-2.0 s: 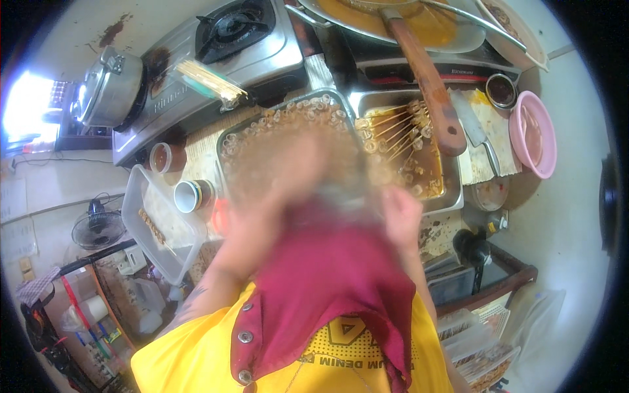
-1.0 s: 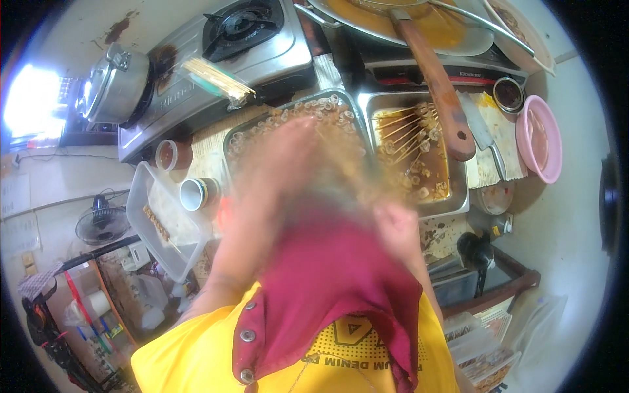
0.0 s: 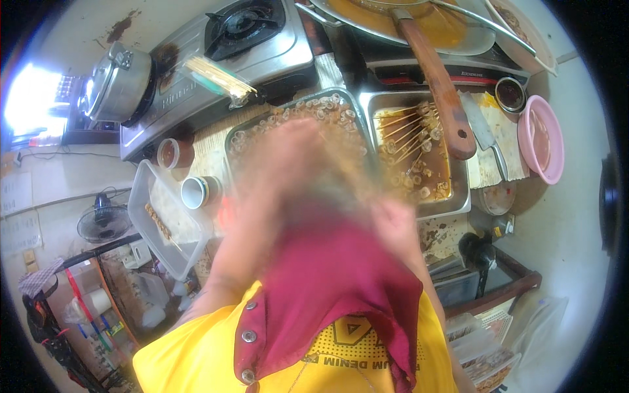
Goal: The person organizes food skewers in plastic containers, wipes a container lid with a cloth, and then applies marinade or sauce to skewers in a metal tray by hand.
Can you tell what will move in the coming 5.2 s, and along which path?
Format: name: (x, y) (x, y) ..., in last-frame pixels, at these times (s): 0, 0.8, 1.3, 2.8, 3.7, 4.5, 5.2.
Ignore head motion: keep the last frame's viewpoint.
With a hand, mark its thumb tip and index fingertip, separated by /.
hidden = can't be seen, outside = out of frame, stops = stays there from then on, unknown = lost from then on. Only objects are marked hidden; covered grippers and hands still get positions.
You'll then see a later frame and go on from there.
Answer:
bamboo skewer filled with ring-shaped meat pieces: (347, 165) (347, 162) (344, 164) (411, 188) (362, 166) (356, 166) (354, 160)
left hand: (310, 129)/(309, 123) (312, 121)/(312, 118) (314, 134)/(314, 130) (382, 144)/(384, 137) (317, 116)/(316, 114) (316, 122)/(317, 118) (323, 120)/(328, 118)
right hand: (373, 205)/(370, 204) (374, 203)/(371, 201) (366, 198)/(364, 199) (421, 223)/(416, 219) (386, 211)/(385, 211) (379, 206)/(378, 203) (375, 199)/(371, 197)

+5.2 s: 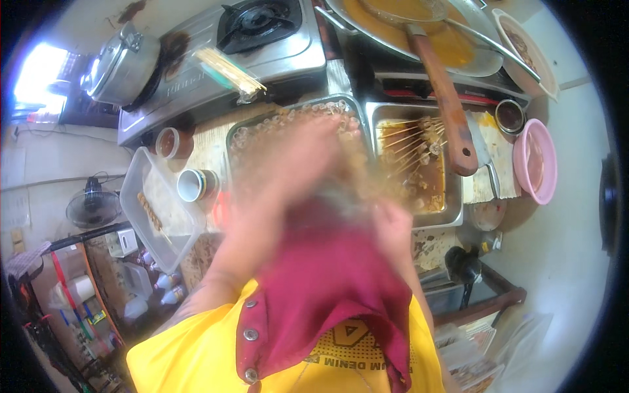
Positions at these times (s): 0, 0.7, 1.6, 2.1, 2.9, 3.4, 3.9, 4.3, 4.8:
bamboo skewer filled with ring-shaped meat pieces: (355, 167) (378, 165) (352, 171) (337, 177) (339, 169) (339, 169) (341, 164) (342, 161) (333, 152)
left hand: (327, 125)/(332, 124) (319, 170)/(316, 165) (301, 158)/(301, 149) (294, 142)/(296, 138) (294, 129)/(295, 119) (305, 125)/(304, 120) (301, 114)/(304, 108) (312, 111)/(312, 108) (325, 118)/(328, 117)
right hand: (373, 206)/(368, 204) (387, 203)/(380, 203) (376, 213)/(372, 212) (370, 216)/(368, 216) (371, 209)/(368, 208) (374, 211)/(372, 209) (369, 205)/(364, 202) (369, 204)/(366, 202) (336, 206)/(334, 201)

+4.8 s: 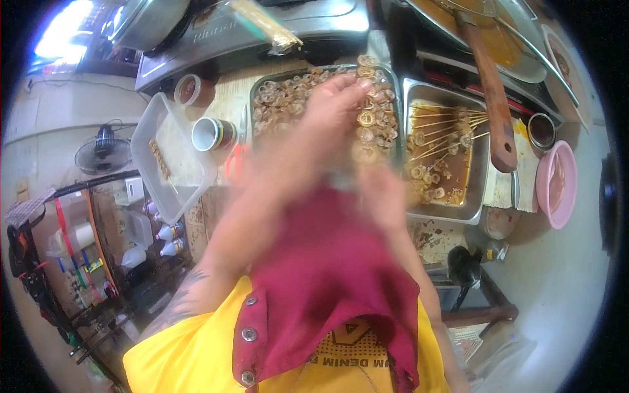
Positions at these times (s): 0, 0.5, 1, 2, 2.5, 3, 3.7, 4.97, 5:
bamboo skewer filled with ring-shaped meat pieces: (367, 118) (269, 138) (152, 163) (165, 159) stops
bamboo skewer with a few meat rings: hidden hidden hidden hidden hidden hidden (466, 192) (418, 148) (416, 148)
left hand: (362, 82)/(365, 82) (277, 98)/(283, 100) (147, 189)/(148, 181) (155, 223)/(156, 218) (185, 176)/(186, 164) (283, 153)/(284, 143) (432, 167)/(428, 161) (315, 118)/(315, 110) (311, 120)/(311, 113)
right hand: (359, 176)/(356, 170) (295, 190)/(297, 189) (187, 186)/(192, 181) (192, 144)/(198, 139) (335, 53)/(348, 42) (470, 125)/(473, 118) (447, 202)/(444, 199) (424, 171)/(415, 166) (421, 172)/(413, 168)

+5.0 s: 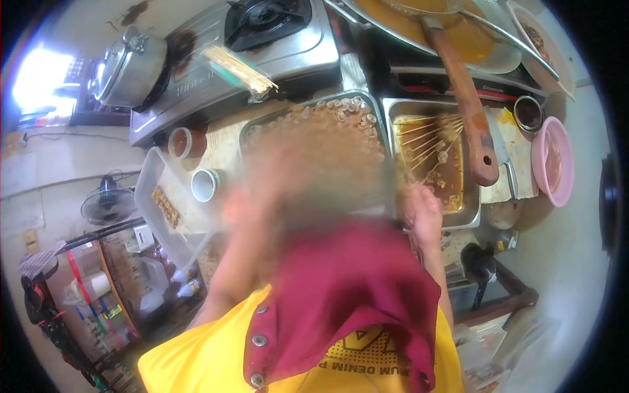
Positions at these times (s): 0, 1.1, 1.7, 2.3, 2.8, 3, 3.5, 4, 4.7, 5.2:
bamboo skewer with a few meat rings: (404, 167) (395, 166) (382, 163) (352, 177) (353, 176) (352, 175) (348, 166) (344, 139) (441, 179) (448, 193)
left hand: (299, 158)/(298, 151) (368, 180)/(370, 175) (319, 166)/(320, 151) (294, 132)/(296, 128) (302, 128)/(305, 122) (307, 129)/(309, 124) (314, 126)/(320, 122) (353, 151)/(358, 147) (411, 171)/(412, 160) (403, 186)/(405, 181)
right hand: (412, 190)/(403, 187) (403, 196)/(394, 196) (399, 200)/(390, 201) (382, 212)/(375, 213) (382, 210)/(375, 212) (381, 209)/(374, 211) (377, 201)/(372, 202) (370, 183)/(364, 184) (443, 198)/(435, 193) (449, 214)/(439, 211)

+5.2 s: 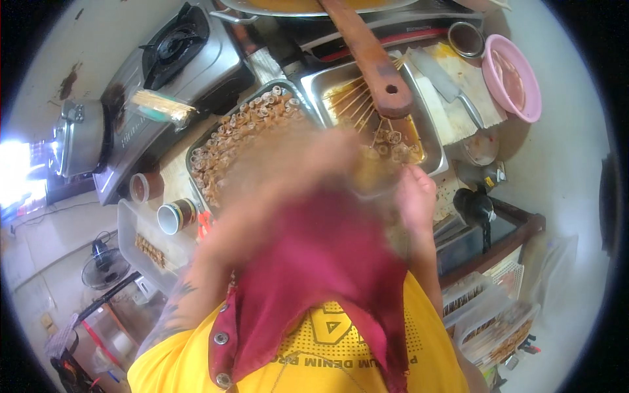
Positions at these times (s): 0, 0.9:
bamboo skewer with a few meat rings: (396, 145) (317, 157)
left hand: (351, 156)/(352, 150) (257, 124)/(267, 115)
right hand: (405, 167)/(394, 167) (349, 182)/(344, 186)

